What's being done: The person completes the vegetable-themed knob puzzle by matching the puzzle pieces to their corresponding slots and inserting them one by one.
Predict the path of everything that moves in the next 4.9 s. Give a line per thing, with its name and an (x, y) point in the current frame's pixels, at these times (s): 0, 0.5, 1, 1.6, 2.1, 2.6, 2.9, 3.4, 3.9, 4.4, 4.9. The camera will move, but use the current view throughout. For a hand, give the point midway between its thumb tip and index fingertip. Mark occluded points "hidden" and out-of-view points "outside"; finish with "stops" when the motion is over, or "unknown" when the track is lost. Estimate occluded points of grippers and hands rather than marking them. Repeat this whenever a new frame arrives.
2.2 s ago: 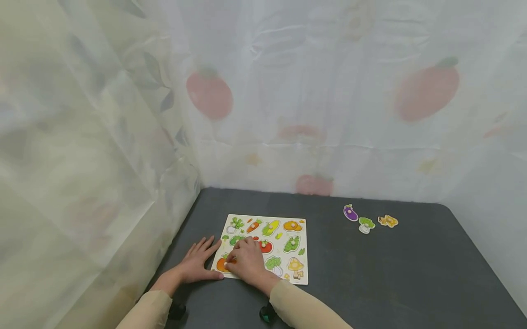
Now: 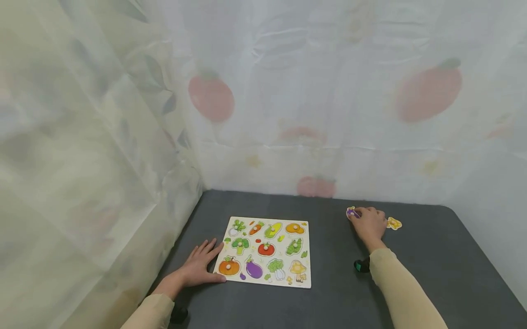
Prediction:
purple eggplant puzzle piece: (353, 215) (354, 215) (353, 215) (352, 215) (353, 214) (338, 211) (320, 213) (293, 230) (269, 251) (253, 265) (253, 268)
right hand: (349, 214) (350, 215) (351, 214) (351, 215) (350, 214) (335, 210) (317, 215) (287, 233) (264, 253) (250, 265) (246, 269)

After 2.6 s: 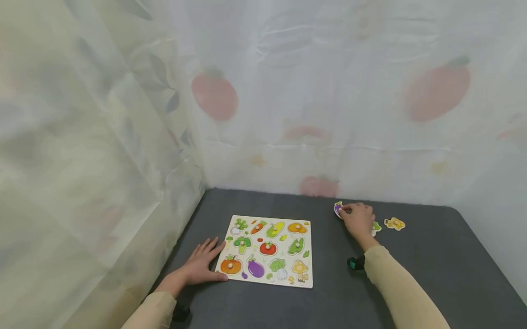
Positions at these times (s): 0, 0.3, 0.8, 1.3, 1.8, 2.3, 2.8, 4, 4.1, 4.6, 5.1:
purple eggplant puzzle piece: (341, 211) (323, 213) (295, 230) (271, 250) (255, 264) stops
right hand: (337, 210) (320, 215) (289, 232) (265, 252) (251, 264) (248, 268) (246, 270) (247, 269) (248, 269) (284, 238) (333, 222)

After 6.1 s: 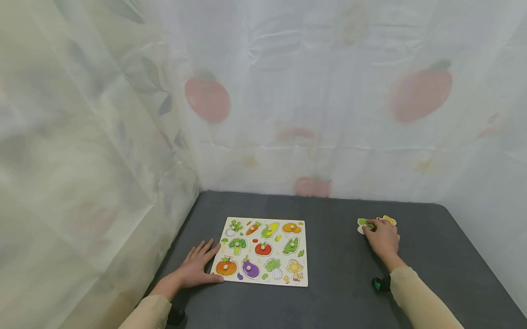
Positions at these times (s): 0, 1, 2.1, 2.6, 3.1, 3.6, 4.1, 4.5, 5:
green and white cabbage puzzle piece: (364, 226) (364, 226) (364, 226) (364, 226) (364, 226) (358, 224) (330, 226) (309, 235) (291, 248)
right hand: (362, 225) (363, 227) (362, 228) (363, 227) (363, 227) (356, 225) (327, 228) (304, 237) (286, 250)

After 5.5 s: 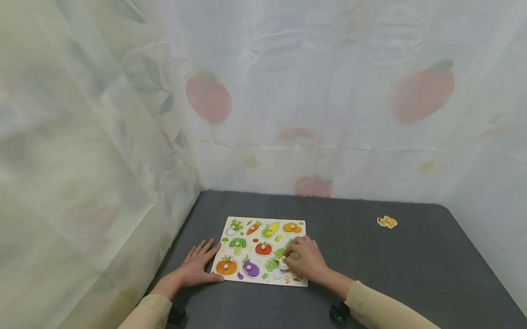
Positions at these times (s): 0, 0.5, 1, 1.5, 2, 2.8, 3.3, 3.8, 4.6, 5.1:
green and white cabbage puzzle piece: (282, 259) (277, 266) stops
right hand: (277, 261) (273, 268) (270, 272) (268, 271) (269, 271) (301, 239) (347, 224) (387, 221) (391, 222) (391, 223)

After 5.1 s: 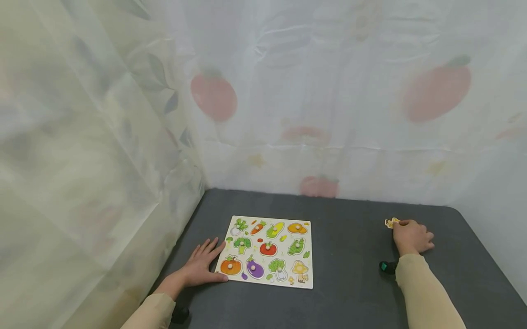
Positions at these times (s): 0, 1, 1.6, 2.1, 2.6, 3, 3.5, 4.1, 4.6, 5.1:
yellow mushroom puzzle piece: (394, 223) (395, 224) (394, 224) (391, 220) (369, 219) (345, 227) (320, 235) (305, 255) (301, 269) (301, 271)
right hand: (399, 225) (399, 226) (400, 225) (395, 221) (368, 218) (341, 227) (315, 237) (299, 256) (295, 268) (294, 273)

